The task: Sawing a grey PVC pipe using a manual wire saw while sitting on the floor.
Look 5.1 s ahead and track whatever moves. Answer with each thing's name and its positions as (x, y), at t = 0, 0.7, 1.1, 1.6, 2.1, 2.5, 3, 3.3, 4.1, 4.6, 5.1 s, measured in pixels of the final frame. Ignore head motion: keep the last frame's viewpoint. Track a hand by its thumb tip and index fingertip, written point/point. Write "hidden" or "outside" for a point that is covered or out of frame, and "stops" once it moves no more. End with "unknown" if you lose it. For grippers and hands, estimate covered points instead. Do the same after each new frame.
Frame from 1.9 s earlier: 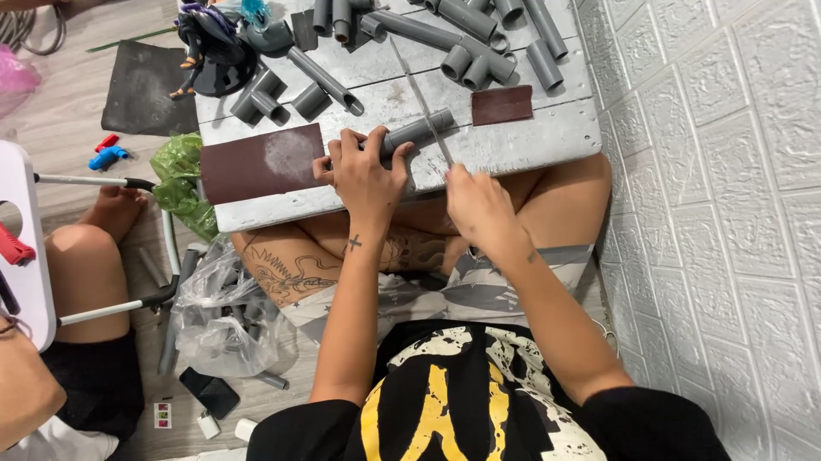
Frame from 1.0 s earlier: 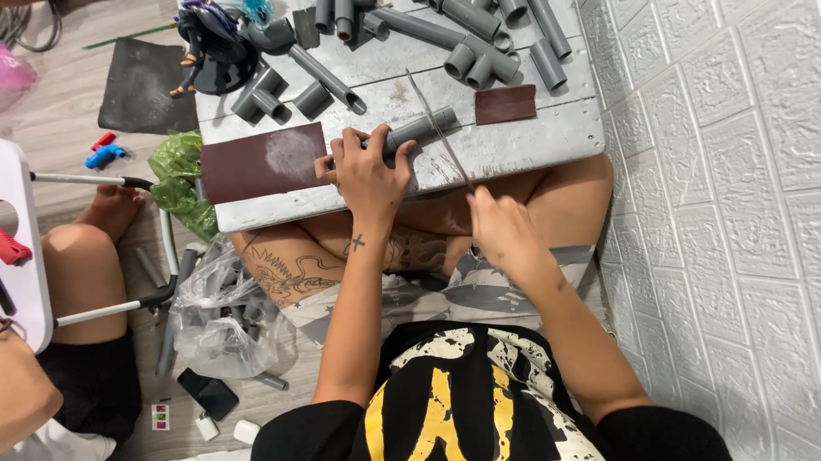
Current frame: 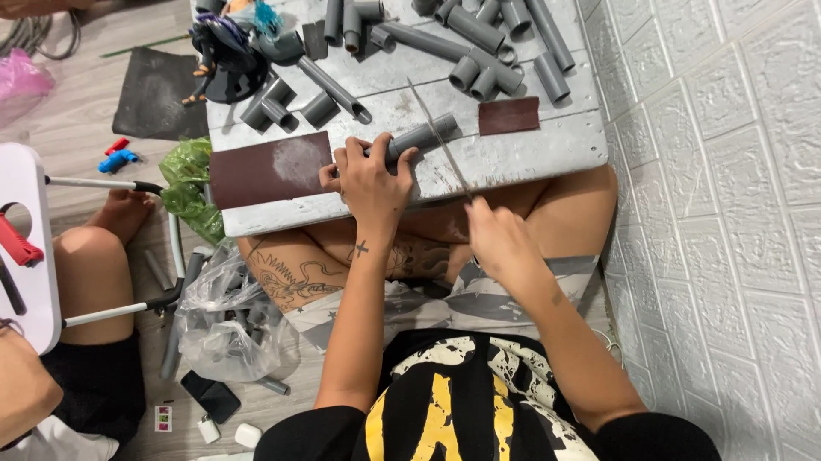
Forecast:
thin metal saw blade: (439, 138) (450, 159) (440, 140) (438, 144) (438, 132) (437, 153) (451, 161) (445, 159) (441, 150) stops
right hand: (465, 217)/(475, 224) (477, 233)/(487, 246) (465, 217)/(476, 226) (466, 220)/(477, 217) (454, 216)/(462, 216) (451, 239)/(458, 225) (476, 230)/(489, 250) (475, 220)/(486, 234) (466, 225)/(473, 218) stops

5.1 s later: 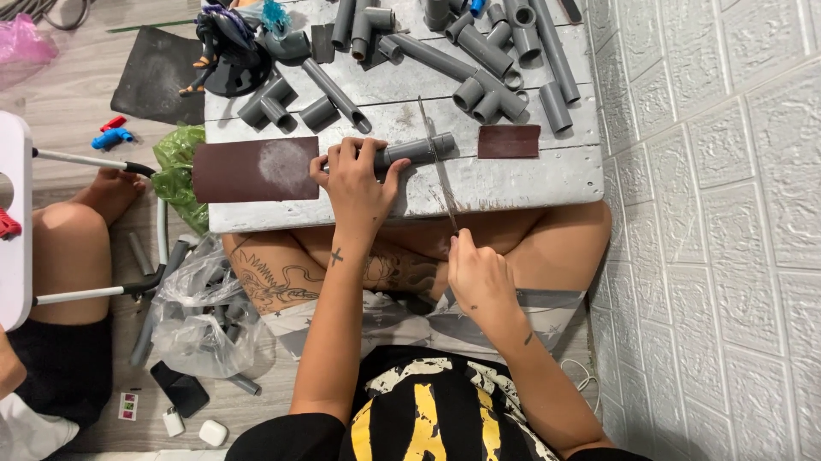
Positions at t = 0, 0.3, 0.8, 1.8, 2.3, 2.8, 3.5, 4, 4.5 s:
thin metal saw blade: (439, 164) (439, 174) (439, 175) (434, 149) (432, 149) (431, 147) (437, 166) (438, 145) (439, 178)
right hand: (452, 244)/(461, 238) (456, 255)/(465, 244) (451, 255)/(460, 248) (446, 233)/(452, 235) (446, 238)/(451, 243) (440, 225)/(445, 241) (446, 246)/(451, 266) (443, 216)/(452, 238) (455, 256)/(463, 274)

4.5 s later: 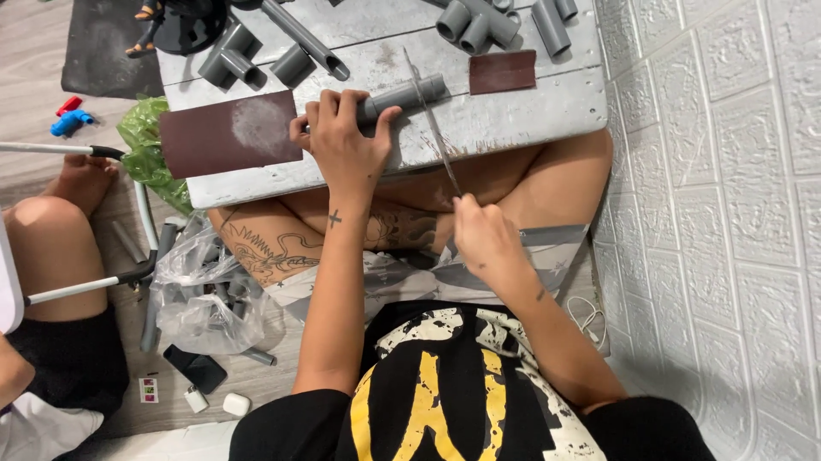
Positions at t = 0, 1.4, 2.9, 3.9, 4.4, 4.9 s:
thin metal saw blade: (431, 122) (430, 130) (428, 139) (432, 138) (430, 129) (428, 129)
right hand: (456, 205)/(465, 223) (452, 216)/(462, 237) (447, 234)/(457, 224) (457, 228)/(461, 232) stops

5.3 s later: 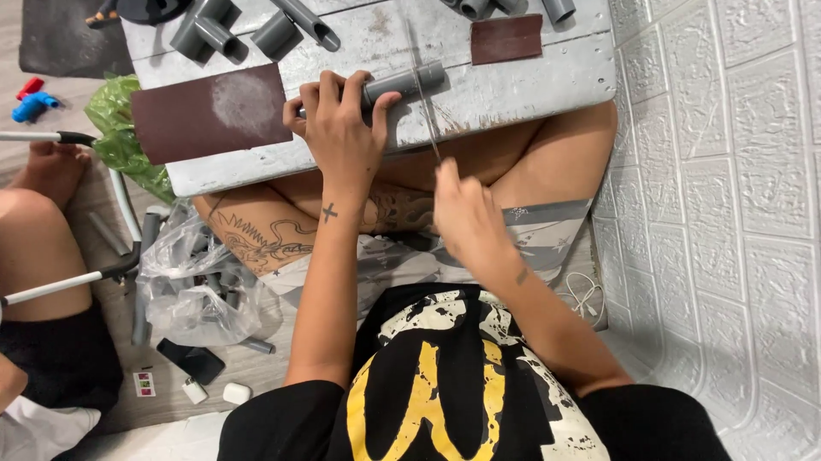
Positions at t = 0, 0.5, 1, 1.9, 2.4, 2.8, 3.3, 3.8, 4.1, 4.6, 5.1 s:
thin metal saw blade: (419, 85) (417, 72) (423, 105) (433, 126) (433, 126) (424, 125) (426, 103) (427, 112) (417, 60) (430, 101) (424, 90)
right hand: (442, 180)/(447, 187) (440, 166)/(446, 177) (447, 200)/(452, 208) (451, 216)/(467, 221) (459, 218)/(470, 214) (443, 219)/(452, 206) (456, 199)/(462, 191) (448, 209)/(459, 204) (434, 148)/(439, 149) (450, 193)/(468, 201) (456, 187)/(472, 195)

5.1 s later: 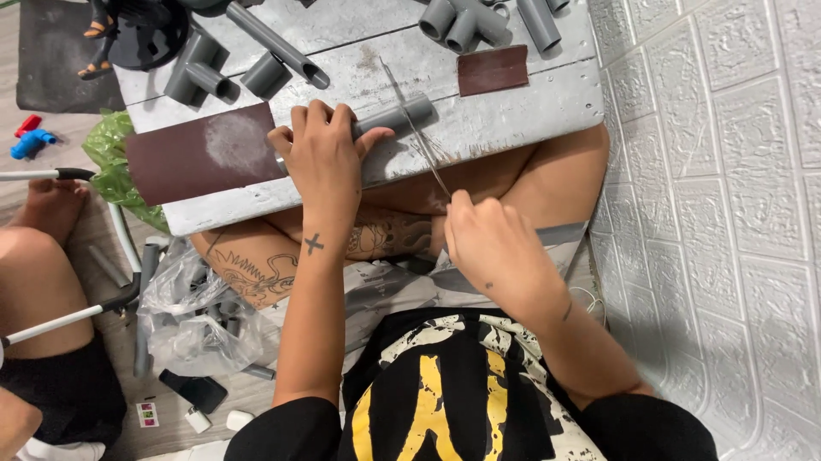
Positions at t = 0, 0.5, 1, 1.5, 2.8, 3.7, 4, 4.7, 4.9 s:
thin metal saw blade: (414, 127) (410, 120) (425, 120) (420, 124) (418, 139) (412, 126) (409, 116) (409, 109) (412, 118)
left hand: (385, 129)/(345, 126) (388, 129)/(349, 127) (385, 140)/(367, 123) (380, 122)/(367, 111) stops
right hand: (450, 221)/(467, 226) (445, 213)/(452, 199) (455, 217)/(459, 209) (452, 220)/(455, 210) (440, 233)/(444, 213) (431, 216)/(433, 215) (428, 211)/(429, 211) (425, 208)/(427, 209) (430, 216)/(429, 216)

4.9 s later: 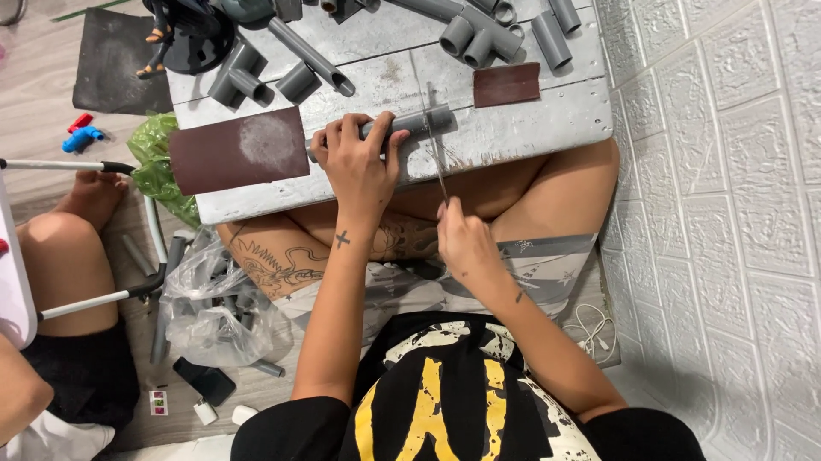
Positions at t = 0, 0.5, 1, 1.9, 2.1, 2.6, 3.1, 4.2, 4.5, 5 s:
thin metal saw blade: (428, 125) (424, 109) (424, 108) (426, 119) (426, 114) (421, 95) (424, 111) (423, 96) (430, 128) (428, 116)
right hand: (440, 218)/(440, 219) (436, 206)/(437, 208) (436, 205)/(436, 207) (441, 211)/(448, 197) (439, 204)/(449, 192) (436, 186)/(445, 171) (435, 205)/(443, 196) (436, 187)/(443, 187) (447, 219)/(452, 217) (442, 208)/(451, 196)

